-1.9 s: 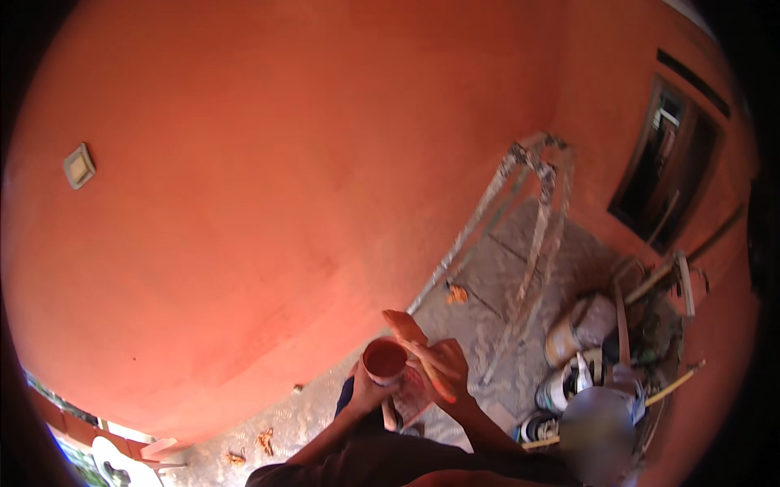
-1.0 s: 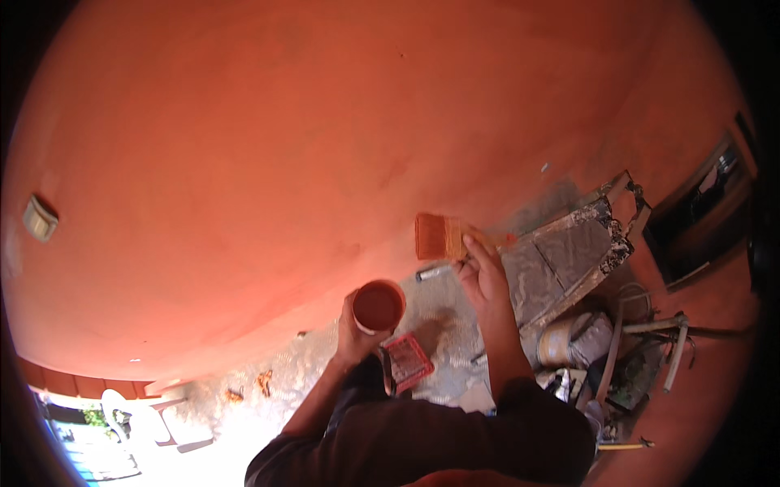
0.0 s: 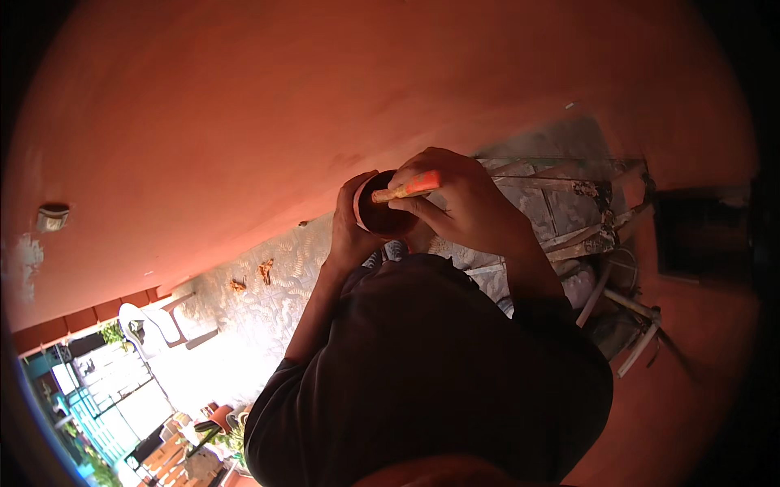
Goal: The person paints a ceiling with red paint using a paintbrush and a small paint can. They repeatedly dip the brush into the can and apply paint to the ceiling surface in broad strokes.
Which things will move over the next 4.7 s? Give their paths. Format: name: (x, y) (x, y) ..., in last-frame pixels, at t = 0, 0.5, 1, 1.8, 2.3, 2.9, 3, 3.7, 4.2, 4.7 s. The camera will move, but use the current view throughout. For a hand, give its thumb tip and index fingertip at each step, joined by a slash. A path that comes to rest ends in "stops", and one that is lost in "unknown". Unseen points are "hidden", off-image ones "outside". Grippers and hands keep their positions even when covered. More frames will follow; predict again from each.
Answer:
small can of red paint: (381, 205) (367, 207) (346, 214) (344, 212) (346, 211) (350, 225) (350, 223) (348, 216) (347, 216) (345, 211)
wooden paintbrush with orange tip: (403, 189) (368, 185) (343, 203) (340, 204) (337, 212) (351, 239) (348, 237) (341, 237) (344, 239) (360, 205)
left hand: (408, 224)/(368, 174) (402, 223)/(354, 175) (380, 232)/(330, 184) (369, 237)/(319, 173) (372, 235)/(336, 181) (373, 253)/(340, 196) (373, 253)/(341, 195) (369, 250)/(340, 193) (366, 252)/(340, 194) (362, 247)/(334, 187)
right hand: (397, 204)/(389, 189) (367, 198)/(370, 185) (339, 215)/(341, 207) (336, 211)/(333, 206) (342, 214)/(334, 207) (348, 240)/(338, 237) (348, 240)/(336, 237) (345, 234)/(322, 227) (348, 232)/(326, 223) (352, 210)/(355, 195)

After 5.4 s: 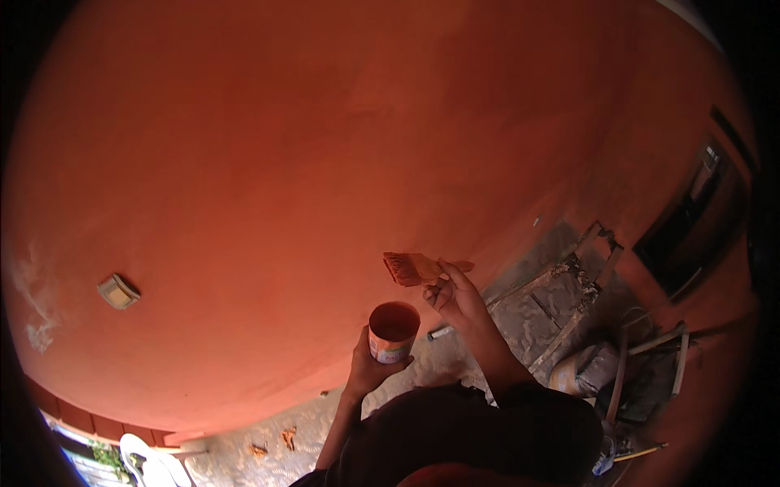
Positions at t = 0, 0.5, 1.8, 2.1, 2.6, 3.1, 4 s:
small can of red paint: (392, 332) (382, 329) (370, 339) (364, 339) (363, 340) (367, 338) (357, 343)
wooden paintbrush with orange tip: (422, 269) (465, 90) (348, 44) (233, 89) (496, 32) (485, 20) outside
left hand: (412, 358)/(384, 322) (405, 354)/(377, 320) (398, 358)/(370, 328) (394, 361)/(366, 331) (393, 361)/(362, 332) (396, 360)/(368, 331) (389, 362)/(356, 335)
right hand: (444, 259)/(435, 260) (454, 89)/(457, 71) (366, 37)/(369, 13) (261, 67)/(253, 48) (490, 25)/(490, 19) outside outside

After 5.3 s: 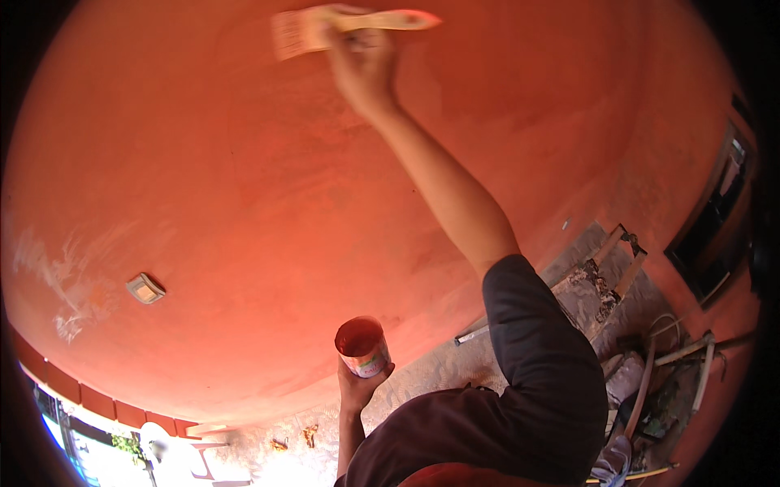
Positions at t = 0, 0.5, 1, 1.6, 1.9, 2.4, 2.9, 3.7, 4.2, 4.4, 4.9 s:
small can of red paint: (362, 347) (366, 342) (354, 350) (357, 344) (360, 343) (353, 356) (354, 353) (350, 362) (355, 352) stops
wooden paintbrush with orange tip: (344, 24) (516, 52) (195, 172) (469, 58) (524, 69) (234, 173) (446, 82) (244, 212) (469, 92) (522, 98) (293, 190)
left hand: (393, 366)/(365, 338) (394, 363)/(365, 335) (384, 369)/(356, 343) (387, 364)/(360, 337) (390, 364)/(362, 336) (384, 374)/(359, 349) (383, 372)/(361, 349) (381, 379)/(358, 354) (385, 371)/(362, 347) stops
right hand: (326, 24)/(328, 13) (496, 43)/(502, 36) (222, 142)/(199, 136) (458, 52)/(464, 42) (507, 60)/(514, 53) (253, 156)/(231, 141) (433, 78)/(440, 65) (260, 192)/(239, 181) (456, 87)/(461, 77) (509, 90)/(514, 84) (305, 174)/(292, 152)

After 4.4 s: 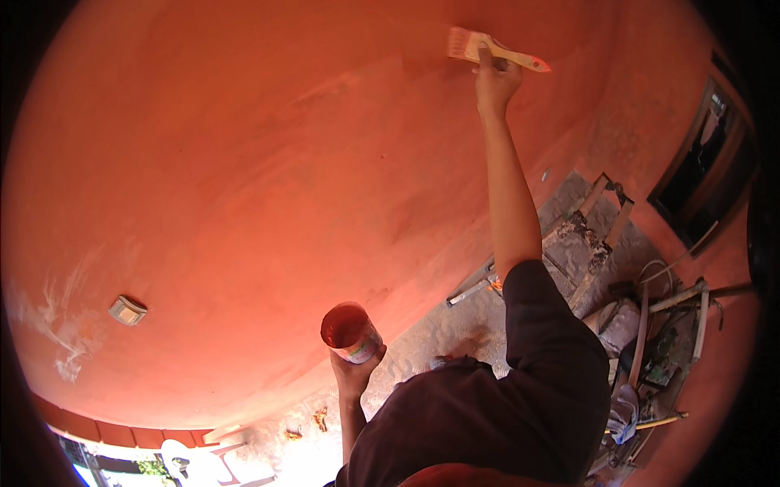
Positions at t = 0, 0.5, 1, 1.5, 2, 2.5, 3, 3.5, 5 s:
small can of red paint: (350, 332) (351, 338) (355, 334) (352, 337) (348, 340) (351, 332) (367, 322) (356, 333) (373, 343)
wooden paintbrush with orange tip: (491, 50) (254, 176) (410, 84) (403, 93) (301, 143) (497, 72) (281, 206) (485, 80) (378, 277)
left hand: (384, 349)/(357, 326) (384, 353)/(355, 330) (387, 349)/(360, 326) (385, 354)/(356, 329) (380, 352)/(355, 333) (384, 347)/(357, 325) (399, 340)/(376, 314) (389, 349)/(363, 326) (397, 358)/(357, 331)
right hand: (477, 42)/(481, 36) (265, 156)/(246, 136) (395, 83)/(398, 68) (394, 88)/(394, 75) (289, 147)/(287, 131) (479, 67)/(484, 58) (276, 194)/(269, 187) (476, 77)/(480, 69) (372, 280)/(365, 267)

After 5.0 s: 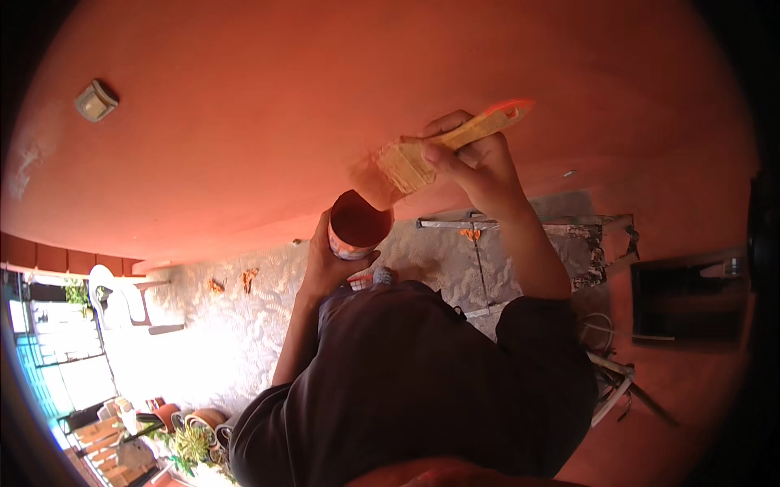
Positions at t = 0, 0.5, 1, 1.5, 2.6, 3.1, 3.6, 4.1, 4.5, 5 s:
wooden paintbrush with orange tip: (429, 155) (368, 207) (354, 218) (365, 215) (368, 228) (370, 237) (375, 235) (414, 178) (417, 154) hidden
left hand: (377, 254)/(348, 204) (378, 256)/(351, 203) (383, 256)/(349, 202) (382, 260)/(355, 204) (373, 259)/(351, 200) (372, 249)/(347, 188) (371, 253)/(347, 195) (376, 252)/(352, 189) (379, 250)/(356, 190) (374, 251)/(350, 198)
right hand: (422, 154)/(419, 136) (368, 223)/(359, 211) (359, 224)/(357, 218) (367, 222)/(369, 215) (372, 235)/(361, 218) (374, 242)/(358, 227) (378, 242)/(366, 228) (435, 151)/(435, 137) (444, 137)/(440, 126) unknown

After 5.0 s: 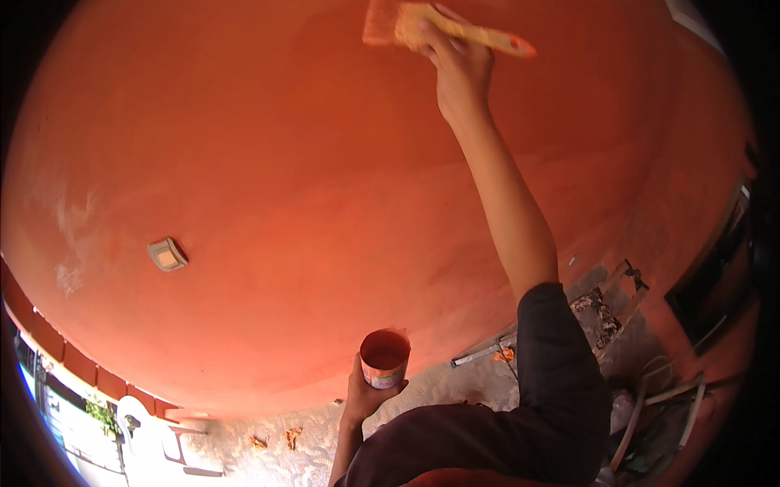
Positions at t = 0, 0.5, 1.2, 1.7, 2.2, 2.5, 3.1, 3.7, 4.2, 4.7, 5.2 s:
small can of red paint: (384, 358) (387, 351) (395, 340) (379, 349) (378, 349) (387, 344) (380, 345) (376, 344) (386, 339) stops
wooden paintbrush with orange tip: (439, 27) outside (580, 33) outside outside hidden hidden hidden hidden hidden outside
left hand: (406, 383)/(380, 347) (409, 374)/(382, 338) (417, 363)/(394, 330) (406, 372)/(379, 342) (405, 370)/(378, 341) (412, 365)/(384, 334) (408, 366)/(379, 335) (404, 365)/(377, 337) (411, 361)/(387, 332) (413, 363)/(390, 334) (413, 360)/(395, 336)
right hand: (423, 24)/(422, 13) outside (568, 22)/(567, 18) outside outside outside outside outside (565, 3)/outside outside outside

